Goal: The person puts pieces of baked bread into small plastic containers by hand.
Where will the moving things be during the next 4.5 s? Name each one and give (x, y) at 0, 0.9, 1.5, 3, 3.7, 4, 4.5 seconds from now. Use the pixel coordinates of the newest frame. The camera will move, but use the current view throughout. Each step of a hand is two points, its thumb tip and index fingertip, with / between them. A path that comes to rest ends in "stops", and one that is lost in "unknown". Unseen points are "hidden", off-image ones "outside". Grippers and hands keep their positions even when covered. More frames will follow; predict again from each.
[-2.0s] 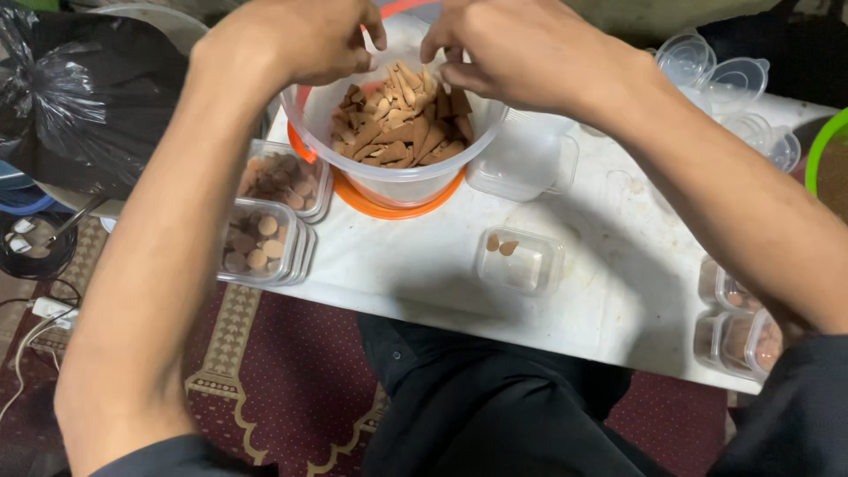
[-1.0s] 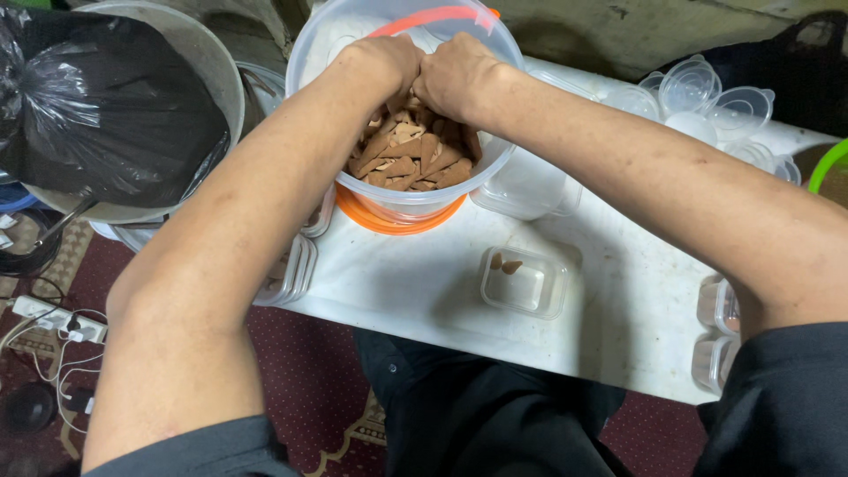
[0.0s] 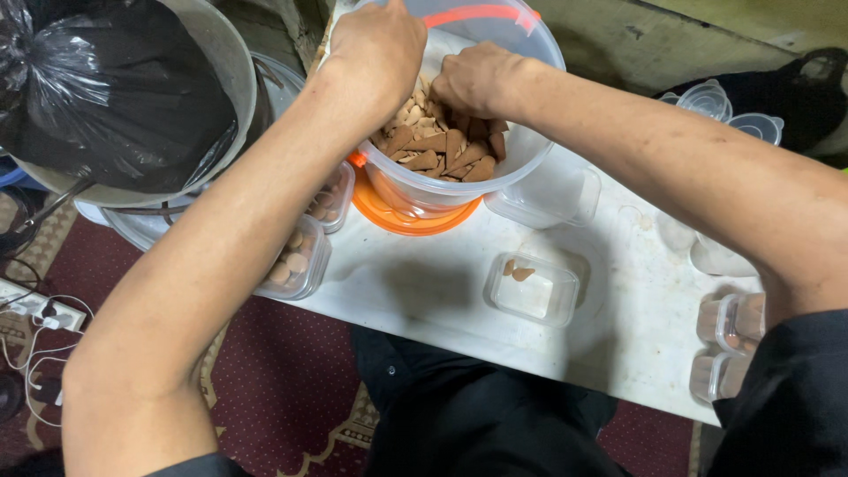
cone-shaped baked bread piece: hidden (555, 224) hidden (537, 278) stops
cone-shaped baked bread piece: hidden (595, 267) hidden (551, 282) stops
left hand: (384, 72)/(399, 58) (567, 228)/(558, 223) (533, 270)/(535, 287) (446, 73)/(437, 63) (399, 105)/(394, 89) (397, 106)/(401, 91) (395, 103)/(394, 104)
right hand: (453, 95)/(464, 103) (626, 274)/(628, 259) (565, 284)/(564, 282) (541, 98)/(533, 88) (466, 94)/(461, 95) (460, 102)/(463, 100) (448, 116)/(443, 101)

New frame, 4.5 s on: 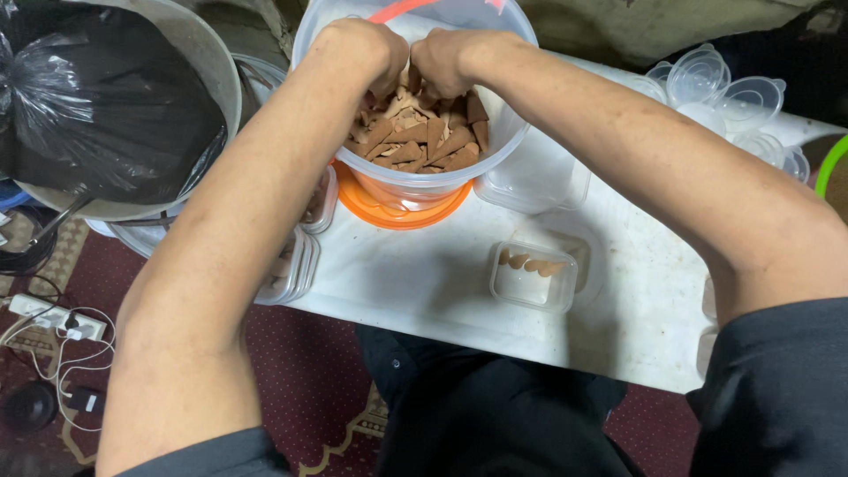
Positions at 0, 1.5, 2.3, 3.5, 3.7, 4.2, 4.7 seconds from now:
cone-shaped baked bread piece: hidden hidden (450, 79) (531, 280) (519, 275) hidden hidden
cone-shaped baked bread piece: hidden (496, 105) (618, 158) (538, 281) (530, 279) (521, 279) (519, 280)
left hand: (371, 96)/(371, 97) (409, 97)/(422, 92) (432, 88)/(441, 87) (527, 278)/(541, 273) (514, 277)/(527, 261) (505, 273)/(519, 259) (507, 277)/(520, 266)
right hand: (427, 105)/(422, 90) (503, 100)/(493, 107) (614, 178)/(596, 168) (547, 286)/(544, 274) (538, 283)/(534, 272) (525, 278)/(524, 274) (523, 281)/(523, 272)

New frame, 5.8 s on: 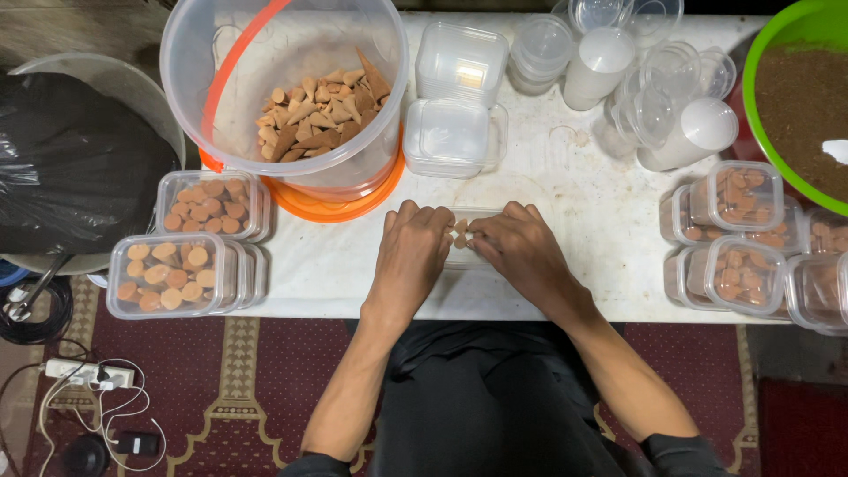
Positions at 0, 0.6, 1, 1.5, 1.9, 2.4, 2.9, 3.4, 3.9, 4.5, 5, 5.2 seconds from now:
cone-shaped baked bread piece: hidden hidden hidden hidden hidden (304, 70) (308, 45) (472, 229) hidden hidden hidden hidden
cone-shaped baked bread piece: hidden hidden hidden hidden hidden (330, 96) (446, 115) (512, 228) (496, 242) stops
left hand: (444, 241)/(451, 226) (332, 219)/(335, 207) (246, 86)/(267, 75) (304, 121)/(303, 109) (286, 122)/(313, 107) (290, 88)/(301, 63) (319, 60)/(313, 38) (471, 219)/(472, 213) (475, 238)/(481, 232) stops
right hand: (473, 240)/(471, 231) (487, 156)/(490, 149) (325, 65)/(323, 71) (352, 121)/(342, 104) (352, 115)/(345, 109) (349, 74)/(344, 84) (453, 111)/(451, 95) (527, 226)/(523, 212) (502, 242)/(501, 236) stops

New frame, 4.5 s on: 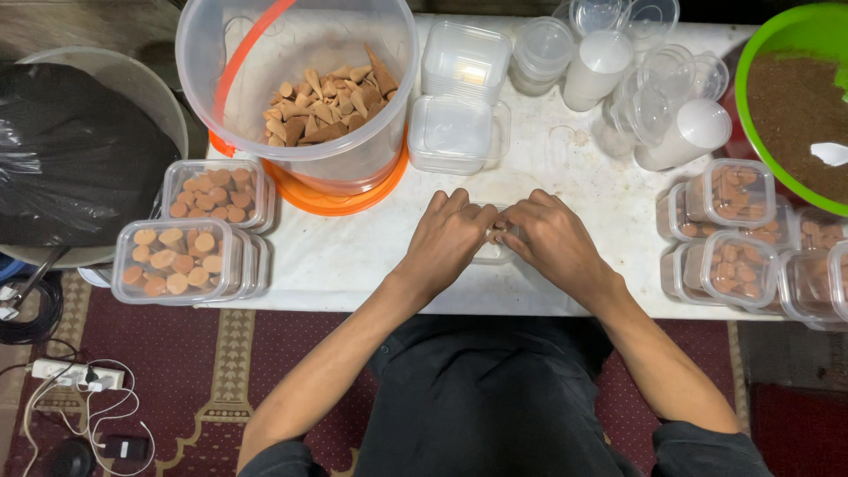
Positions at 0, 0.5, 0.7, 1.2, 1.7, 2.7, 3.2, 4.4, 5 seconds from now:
cone-shaped baked bread piece: hidden hidden hidden hidden hidden hidden hidden (318, 58) (364, 56)
left hand: (478, 233)/(487, 224) (475, 235)/(485, 222) (474, 236)/(484, 221) (476, 237)/(487, 221) (439, 222)/(435, 204) (286, 88)/(307, 73) (301, 103)/(323, 84) (301, 74)/(314, 64) (274, 52)/(265, 38)
right hand: (504, 236)/(505, 230) (503, 236)/(504, 231) (504, 236)/(503, 229) (502, 226)/(504, 218) (513, 158)/(523, 147) (356, 101)/(346, 86) (365, 107)/(361, 99) (331, 84)/(333, 56) (368, 56)/(366, 52)

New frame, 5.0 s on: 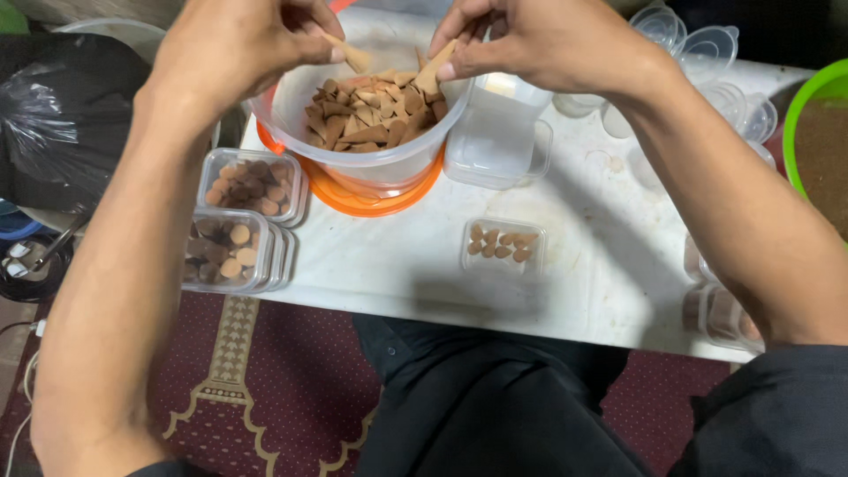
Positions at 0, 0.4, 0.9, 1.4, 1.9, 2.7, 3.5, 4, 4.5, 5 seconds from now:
cone-shaped baked bread piece: (350, 54) (448, 188) (484, 258) hidden hidden (475, 262) stops
cone-shaped baked bread piece: (432, 72) (560, 191) (504, 261) (493, 265) stops
left hand: (338, 56)/(332, 42) (441, 181)/(447, 170) (467, 249)/(473, 258) (464, 254)/(471, 263) (461, 254)/(471, 262) (456, 248)/(463, 250) (323, 54)/(337, 40) (331, 89)/(332, 76) (344, 77)/(350, 72) (341, 73)/(344, 79)
right hand: (437, 73)/(434, 68) (579, 195)/(566, 174) (512, 263)/(504, 257) (499, 265)/(502, 266) (495, 268)/(498, 262) (531, 230)/(531, 224) (410, 68)/(403, 62) (380, 108)/(378, 106) (386, 110)/(375, 111) (398, 103)/(394, 105)

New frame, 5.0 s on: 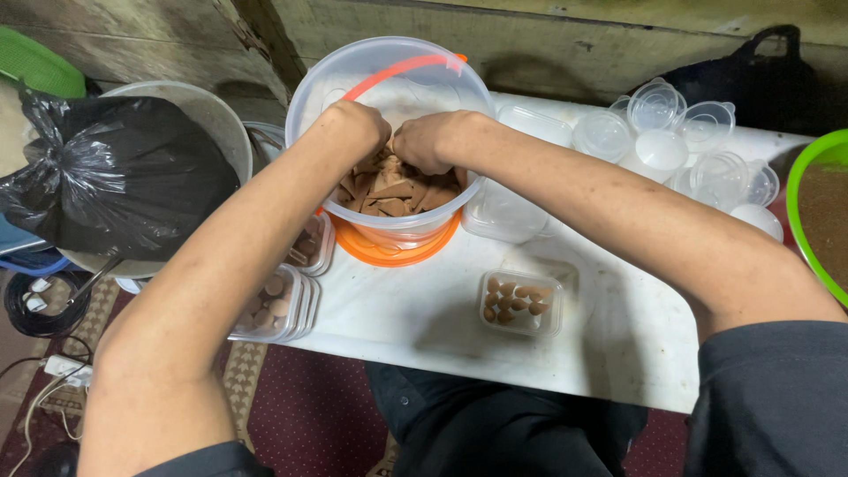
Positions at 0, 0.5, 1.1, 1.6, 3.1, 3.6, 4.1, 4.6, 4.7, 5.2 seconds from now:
cone-shaped baked bread piece: hidden hidden hidden hidden (543, 310) (538, 320) (542, 327) stops
cone-shaped baked bread piece: hidden hidden hidden hidden (560, 320) (554, 321) (558, 322) (554, 326) (552, 328) (547, 333)
left hand: (367, 133)/(369, 138) (366, 137)/(375, 129) (366, 152)/(368, 147) (345, 157)/(353, 145) (527, 316)/(534, 314) (525, 318)/(528, 317) (526, 322)/(528, 318) (527, 316)/(531, 309) (521, 311)/(526, 303) (464, 291)/(468, 274)
right hand: (421, 163)/(416, 164) (429, 170)/(413, 165) (422, 156)/(417, 158) (412, 151)/(414, 139) (562, 324)/(555, 313) (547, 326)/(546, 324) (554, 319)/(554, 313) (558, 310)/(556, 306) (557, 306)/(555, 302) (569, 260)/(570, 255)

